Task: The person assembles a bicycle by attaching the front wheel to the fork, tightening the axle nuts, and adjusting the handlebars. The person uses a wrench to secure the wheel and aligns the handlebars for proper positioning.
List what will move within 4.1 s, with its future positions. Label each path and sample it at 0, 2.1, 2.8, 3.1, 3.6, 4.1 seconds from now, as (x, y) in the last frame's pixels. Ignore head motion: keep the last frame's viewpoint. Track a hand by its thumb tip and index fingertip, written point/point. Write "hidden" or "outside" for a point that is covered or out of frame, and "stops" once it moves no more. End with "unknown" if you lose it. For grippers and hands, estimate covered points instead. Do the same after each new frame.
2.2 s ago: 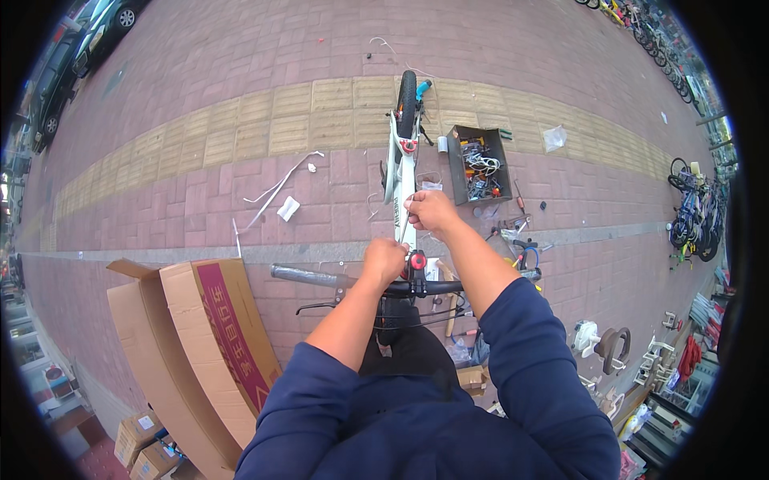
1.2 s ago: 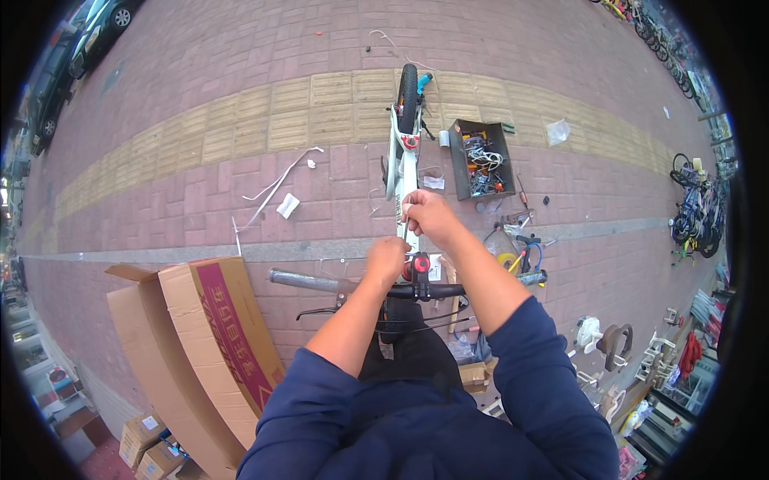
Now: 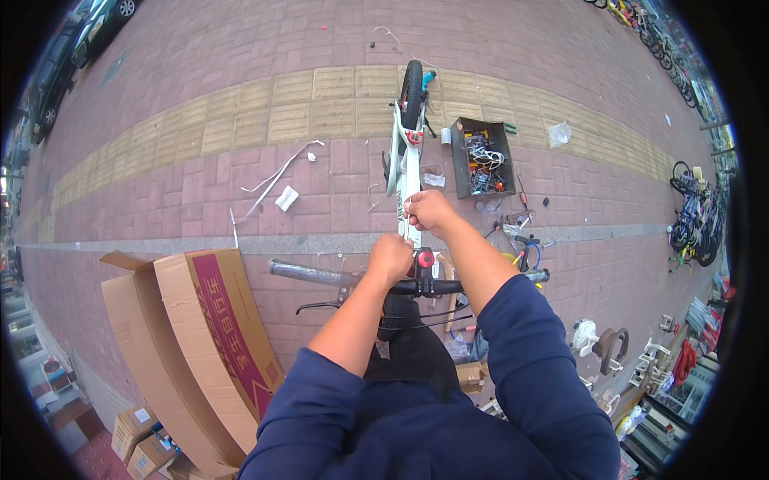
left hand: (410, 243)/(405, 250) (405, 246)/(402, 258) (412, 245)/(408, 258) (408, 245)/(408, 259) (414, 248)/(413, 262) (425, 275)/(407, 287)
right hand: (403, 206)/(402, 210) (397, 218)/(397, 228) (403, 207)/(405, 209) (404, 221)/(404, 230) (400, 222)/(400, 232) (404, 216)/(403, 224)

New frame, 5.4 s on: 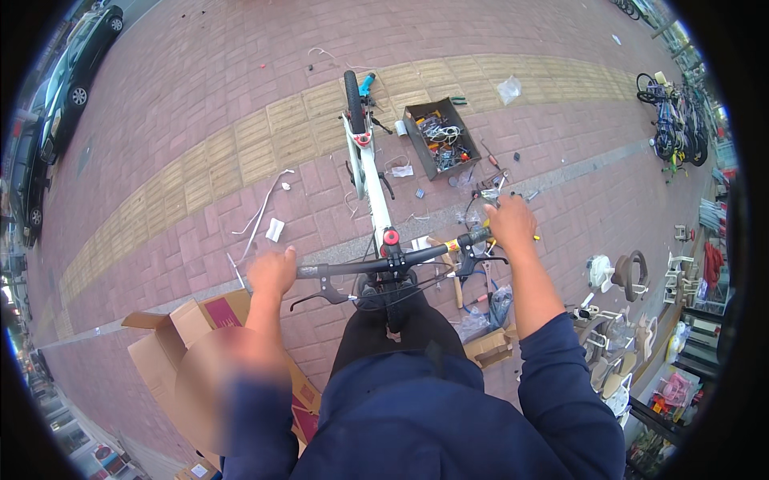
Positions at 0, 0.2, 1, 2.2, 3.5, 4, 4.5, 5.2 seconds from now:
metal hex key: hidden hidden (410, 211) (372, 243) (389, 238) (391, 241) (387, 243) (398, 202)
black bicycle handlebar with red-capped stem: (395, 262) (385, 262) (390, 260) (374, 265) (384, 267) stops
left hand: (294, 248)/(282, 262) (279, 251)/(269, 264) (387, 259)/(362, 231) (366, 251)/(361, 236) (379, 252)/(367, 238) (381, 252)/(370, 238) stops
right hand: (486, 206)/(497, 206) (485, 214)/(498, 221) (409, 214)/(413, 214) (382, 247)/(379, 242) (387, 225)/(392, 219) (390, 235)/(393, 229) (389, 246)/(389, 239) (397, 221)/(398, 227)

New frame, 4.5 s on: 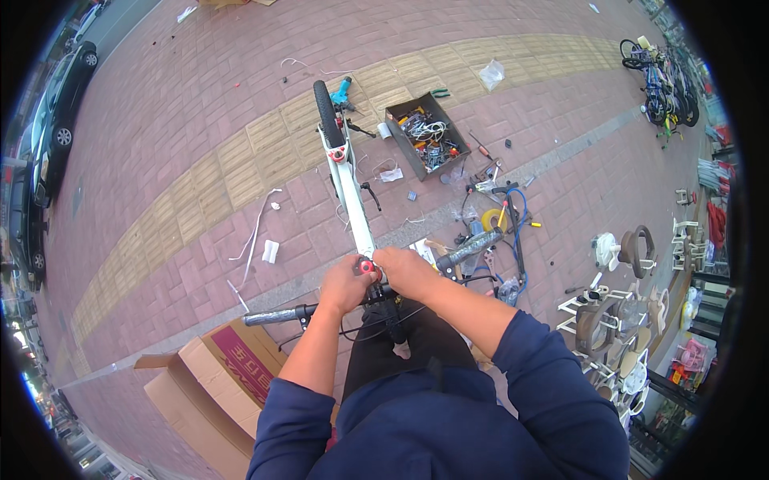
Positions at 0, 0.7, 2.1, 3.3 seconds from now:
metal hex key: (377, 268) (386, 217) (374, 267) (383, 267)
right hand: (380, 271)/(379, 263) (388, 237)/(389, 243) (380, 270)/(378, 266) (381, 265)/(382, 272)

